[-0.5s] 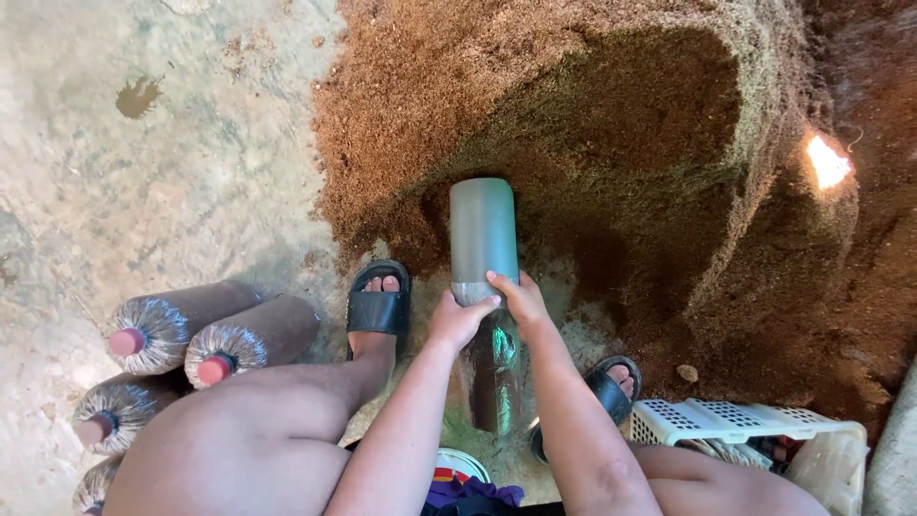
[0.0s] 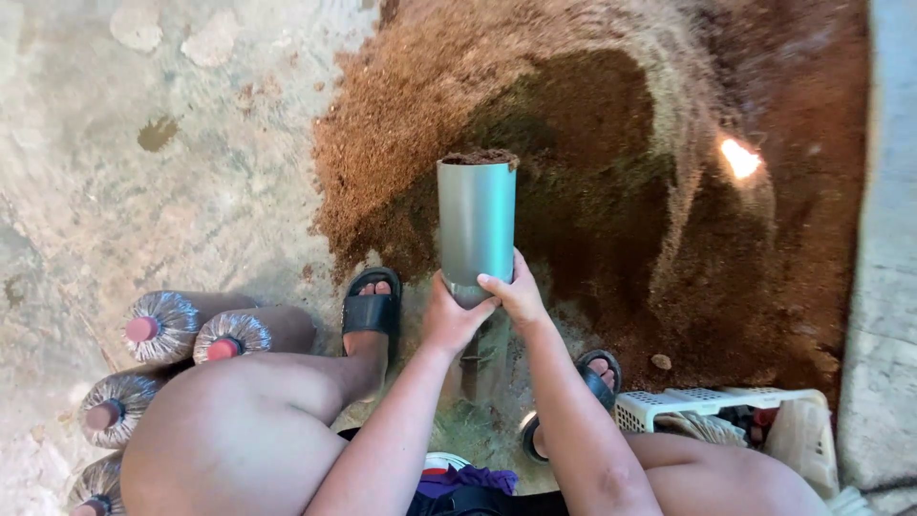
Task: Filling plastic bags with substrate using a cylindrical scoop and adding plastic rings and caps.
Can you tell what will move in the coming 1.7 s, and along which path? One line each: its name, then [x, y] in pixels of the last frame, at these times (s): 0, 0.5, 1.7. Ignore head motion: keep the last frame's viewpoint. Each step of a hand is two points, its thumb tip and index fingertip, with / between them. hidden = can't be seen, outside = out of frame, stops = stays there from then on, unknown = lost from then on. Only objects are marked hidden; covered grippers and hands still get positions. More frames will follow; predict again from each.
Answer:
gray cylindrical scoop: [476, 226] [527, 266] [534, 281]
left hand: [500, 294]/[453, 268] [530, 354]/[468, 285] [530, 361]/[470, 297]
right hand: [475, 276]/[497, 243] [584, 276]/[528, 261] [585, 295]/[556, 274]

